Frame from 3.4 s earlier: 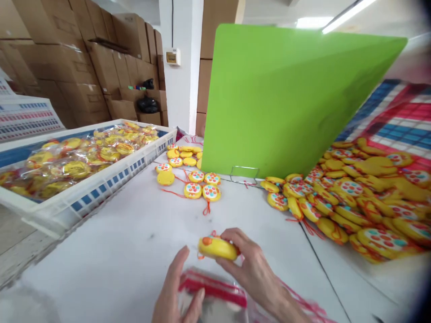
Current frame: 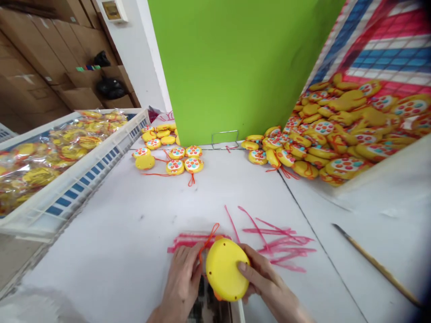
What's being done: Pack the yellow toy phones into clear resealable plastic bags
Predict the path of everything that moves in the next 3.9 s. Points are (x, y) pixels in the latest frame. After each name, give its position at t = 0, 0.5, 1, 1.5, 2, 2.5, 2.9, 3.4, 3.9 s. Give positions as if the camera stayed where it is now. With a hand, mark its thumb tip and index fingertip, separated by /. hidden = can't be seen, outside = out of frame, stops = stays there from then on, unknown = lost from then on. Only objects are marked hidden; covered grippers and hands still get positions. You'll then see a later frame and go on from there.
yellow toy phone with orange cord: (228, 269) (212, 242) (209, 265) (200, 268) (201, 297) (197, 301) (196, 311) (200, 306) (204, 306)
clear resealable plastic bag: (210, 301) (211, 293) (201, 300) (198, 300) (195, 285) (195, 292) (196, 302) (198, 300) (201, 298)
pink peel-off seal strip: hidden hidden hidden hidden hidden (188, 258) (188, 262) (282, 257) hidden
left hand: (199, 261)/(206, 245) (197, 272)/(206, 272) (179, 278)/(188, 280) (178, 253)/(179, 266) (180, 245)/(182, 261) (179, 260)/(183, 266) (183, 267)/(191, 276) (177, 265)/(179, 276) (176, 268)/(178, 277)
right hand: (239, 261)/(231, 249) (222, 247)/(220, 228) (217, 259)/(209, 242) (210, 254)/(199, 238) (204, 285)/(208, 292) (194, 261)/(195, 266) (194, 254)/(190, 264) (305, 263)/(306, 261) (221, 263)/(220, 262)

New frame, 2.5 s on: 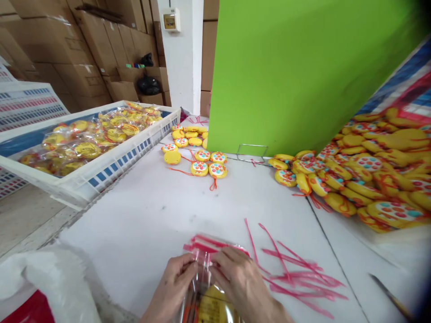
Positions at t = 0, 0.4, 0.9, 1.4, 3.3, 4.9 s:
yellow toy phone with orange cord: (215, 306) (215, 316) (220, 312) (223, 313) hidden hidden
yellow toy phone with orange cord: (218, 170) (218, 170) (218, 170) (218, 170) (214, 236) (201, 239)
clear resealable plastic bag: (212, 296) (213, 309) (216, 306) (224, 306) hidden hidden
pink peel-off seal strip: (207, 259) (208, 263) (305, 291) hidden hidden hidden
left hand: (202, 259)/(203, 265) (206, 267)/(210, 278) (200, 263)/(200, 274) (200, 266)/(199, 275) (203, 247)/(202, 227) (190, 227)/(191, 225)
right hand: (214, 265)/(214, 270) (217, 258)/(212, 266) (336, 307)/(335, 306) (242, 276)/(240, 275) (219, 244)/(211, 226) unknown

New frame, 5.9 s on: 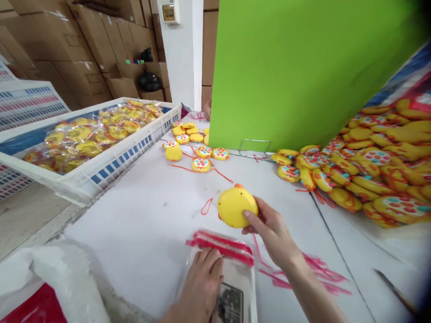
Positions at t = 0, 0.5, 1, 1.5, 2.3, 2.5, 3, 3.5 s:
yellow toy phone with orange cord: (238, 207) (245, 256) (240, 292) (222, 265) (216, 300) (212, 299) (214, 304) (217, 303)
clear resealable plastic bag: (224, 287) (224, 287) (215, 294) (219, 302) (214, 289) (212, 290) (213, 291) (219, 294)
pink peel-off seal strip: (224, 251) hidden hidden hidden (215, 255) (209, 255) (227, 258) (297, 279)
left hand: (215, 269)/(223, 264) (219, 273)/(224, 274) (217, 277)/(225, 272) (208, 277)/(213, 286) (204, 250)/(207, 264) (201, 258)/(205, 264) (204, 265)/(207, 276) (198, 258)/(199, 267)
right hand: (244, 210)/(240, 199) (255, 253)/(252, 246) (254, 286)/(246, 265) (235, 275)/(233, 248) (226, 278)/(225, 285) (217, 265)/(210, 268) (236, 250)/(231, 255) (324, 297)/(314, 270)

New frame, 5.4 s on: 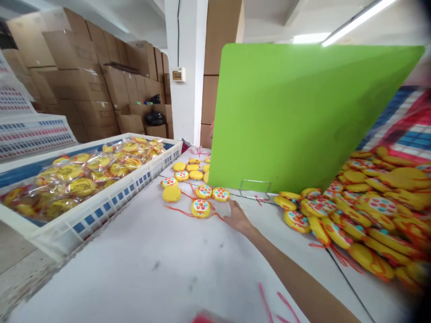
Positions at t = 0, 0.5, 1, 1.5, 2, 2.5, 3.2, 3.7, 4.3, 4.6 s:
yellow toy phone with orange cord: (220, 194) (219, 201) (232, 314) outside outside outside outside outside outside outside
right hand: (223, 214)/(224, 200) (218, 206)/(218, 196) outside/(225, 300) outside outside/(263, 320) outside outside outside outside outside

